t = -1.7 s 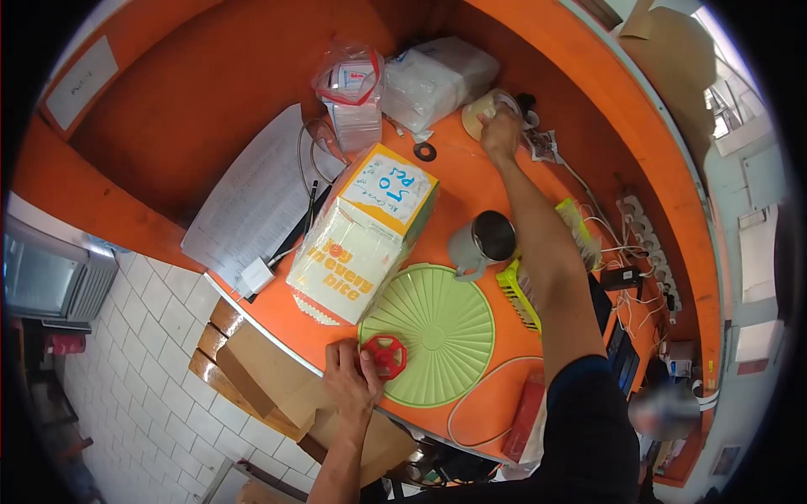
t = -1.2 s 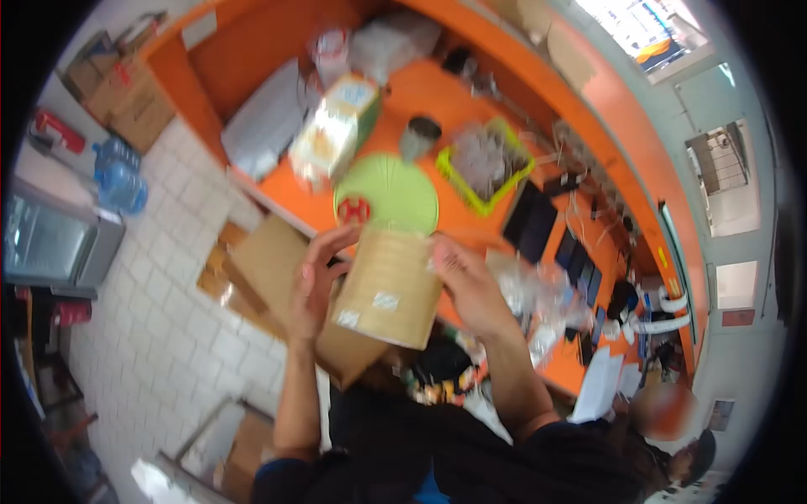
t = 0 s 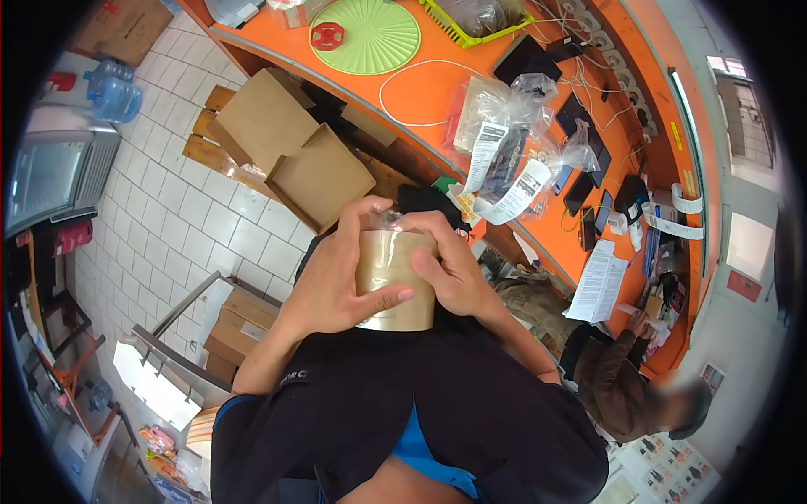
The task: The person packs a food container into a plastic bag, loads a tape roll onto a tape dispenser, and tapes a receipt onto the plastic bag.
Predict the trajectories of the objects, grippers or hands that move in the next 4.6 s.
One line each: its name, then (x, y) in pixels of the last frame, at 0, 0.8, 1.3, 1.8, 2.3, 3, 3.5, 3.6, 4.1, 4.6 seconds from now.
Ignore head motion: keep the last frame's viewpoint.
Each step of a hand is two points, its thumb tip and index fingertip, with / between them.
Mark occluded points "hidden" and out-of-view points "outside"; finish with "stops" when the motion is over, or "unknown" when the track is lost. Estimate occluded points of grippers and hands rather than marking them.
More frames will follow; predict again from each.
wrapped stack of tape rolls: (395, 278) (416, 280) (430, 290) (405, 295) (426, 303) (422, 305) (422, 310) (422, 307) (419, 273) (394, 28)
clear tape roll: hidden hidden hidden (523, 233) (485, 223) (462, 227) (466, 230) (472, 236) (577, 247) (514, 323)
clear tape roll: hidden hidden hidden hidden (473, 219) (450, 223) (453, 225) (448, 226) (427, 208) (393, 15)
left hand: (412, 289)/(387, 208) (440, 278)/(402, 188) (457, 308)/(436, 205) (417, 318)/(439, 228) (473, 233)/(464, 234) (459, 247)/(443, 253) (454, 255)/(435, 256) (442, 244)/(429, 252) (428, 230)/(417, 231) (407, 29)/(398, 16)
right hand: (432, 233)/(408, 232) (435, 246)/(441, 249) (452, 253)/(461, 259) (552, 211)/(524, 231) (466, 250)/(474, 252) (446, 265)/(462, 261) (453, 250)/(460, 257) (473, 244)/(472, 255) (606, 254)/(593, 262) (542, 325)/(526, 326)

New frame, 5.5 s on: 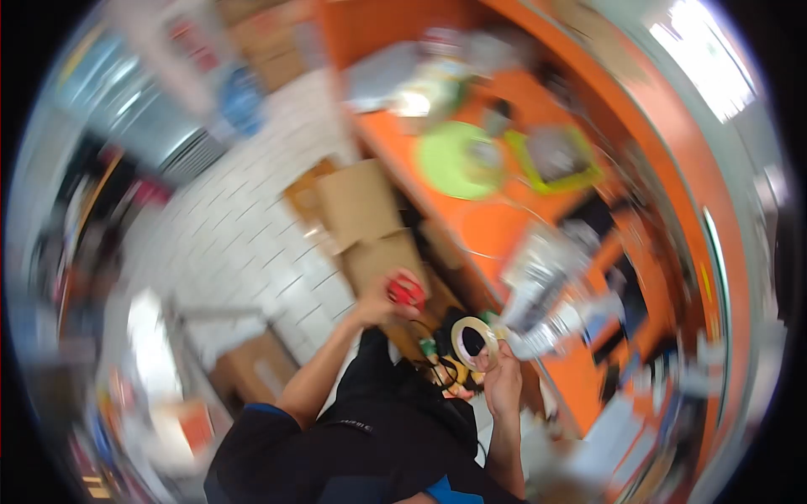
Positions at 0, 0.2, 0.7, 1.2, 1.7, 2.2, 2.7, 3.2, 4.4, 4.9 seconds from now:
clear tape roll: (474, 344) (388, 381) outside outside outside outside outside hidden hidden hidden
red plastic tape spool: (405, 292) (350, 397) outside outside outside outside outside outside hidden hidden
left hand: (414, 308)/(415, 281) (353, 388)/(352, 369) outside outside outside outside outside unknown
right hand: (498, 351)/(486, 353) (405, 365)/(408, 378) outside outside outside outside outside unknown

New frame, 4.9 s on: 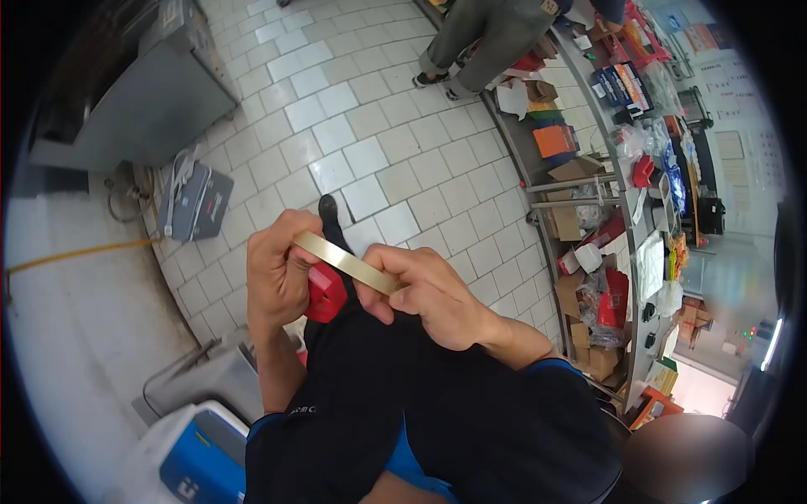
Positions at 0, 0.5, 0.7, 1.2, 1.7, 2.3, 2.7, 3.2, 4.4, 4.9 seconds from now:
clear tape roll: (347, 263) (419, 40) (485, 39) (595, 80) (637, 98) (661, 120) (676, 150) (682, 159) stops
red plastic tape spool: (323, 292) (386, 53) (454, 42) (572, 74) (620, 90) (645, 110) (667, 144) (668, 146) (673, 156) (673, 162)
left hand: (315, 239)/(317, 233) (410, 22)/(408, 42) (479, 27)/(470, 44) (590, 70)/(577, 76) (635, 93)/(623, 96) (658, 114)/(646, 118) (674, 141)/(665, 144) (675, 140)/(670, 145) (674, 143)/(672, 154) (674, 146)/(672, 158)
right hand: (398, 288)/(374, 296) (439, 78)/(420, 76) (500, 67)/(479, 69) (598, 102)/(592, 97) (636, 112)/(633, 108) (662, 136)/(667, 135) (673, 166)/(679, 161) (687, 172)/(683, 170) (683, 165)/(677, 162) (681, 168)/(676, 165)

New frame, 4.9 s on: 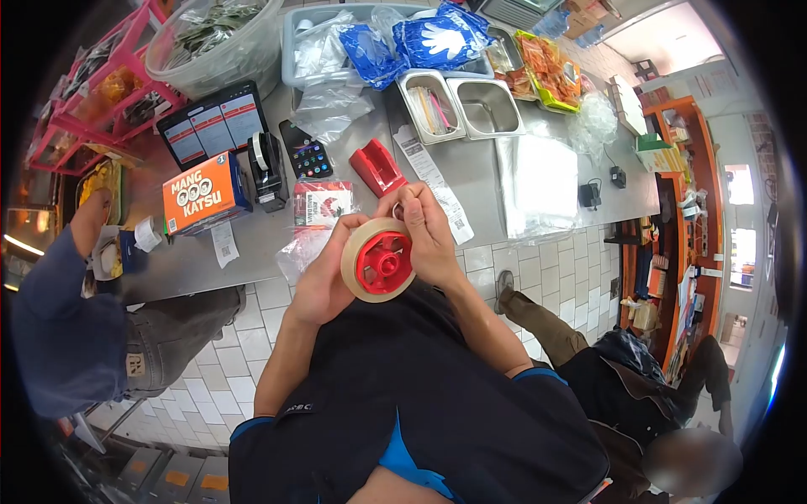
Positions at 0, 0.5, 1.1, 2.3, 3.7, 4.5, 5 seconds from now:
clear tape roll: (380, 260) (381, 278) (385, 179) (373, 155) stops
red plastic tape spool: (385, 262) (388, 280) (395, 181) hidden hidden hidden hidden
strip of clear tape: hidden hidden hidden hidden (426, 251) (397, 288) (378, 299)
left hand: (339, 236)/(373, 212) (374, 233)/(393, 225) (373, 140)/(374, 146) (381, 150)/(380, 137) (424, 245)/(425, 249) (400, 272)/(400, 274) (368, 303)/(370, 301)
right hand: (409, 196)/(396, 207) (384, 212)/(379, 222) (383, 207)/(401, 173) (381, 153)/(385, 149) (433, 245)/(439, 241) (456, 276)/(450, 256) (376, 298)/(364, 272)

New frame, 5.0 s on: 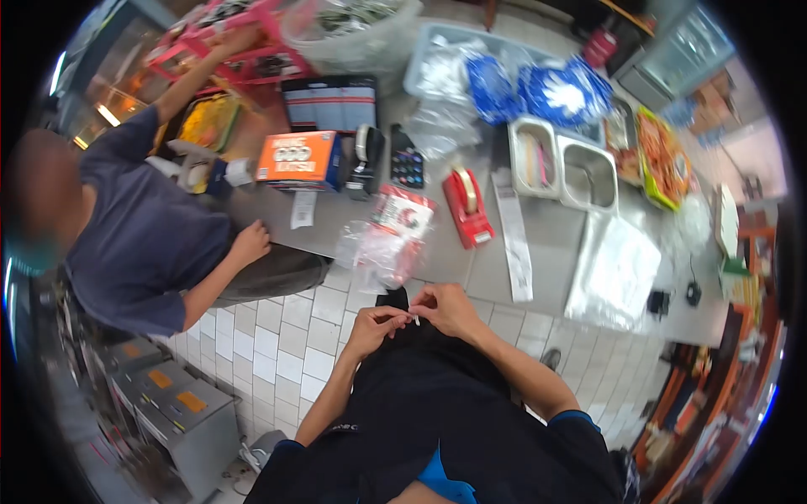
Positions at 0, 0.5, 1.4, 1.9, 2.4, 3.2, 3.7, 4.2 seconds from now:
long paper receipt: (513, 236) (513, 236) (513, 236) (513, 236) (513, 236) (513, 236) (518, 258) (433, 274)
strip of clear tape: (415, 318) (387, 309) (452, 277) (490, 256) (508, 266) (529, 243) (523, 225) (448, 224)
left hand: (404, 316)/(408, 317) (363, 309)/(367, 302) (335, 312)/(339, 311) (479, 260)/(488, 258) (496, 248)/(494, 250) (515, 242)/(509, 237) (512, 217)/(506, 219) (421, 220)/(419, 218)
right hand: (413, 316)/(414, 288) (410, 304)/(412, 305) (470, 283)/(492, 274) (490, 249)/(488, 262) (525, 265)/(524, 273) (545, 245)/(550, 256) (530, 222)/(539, 226) (473, 230)/(473, 244)

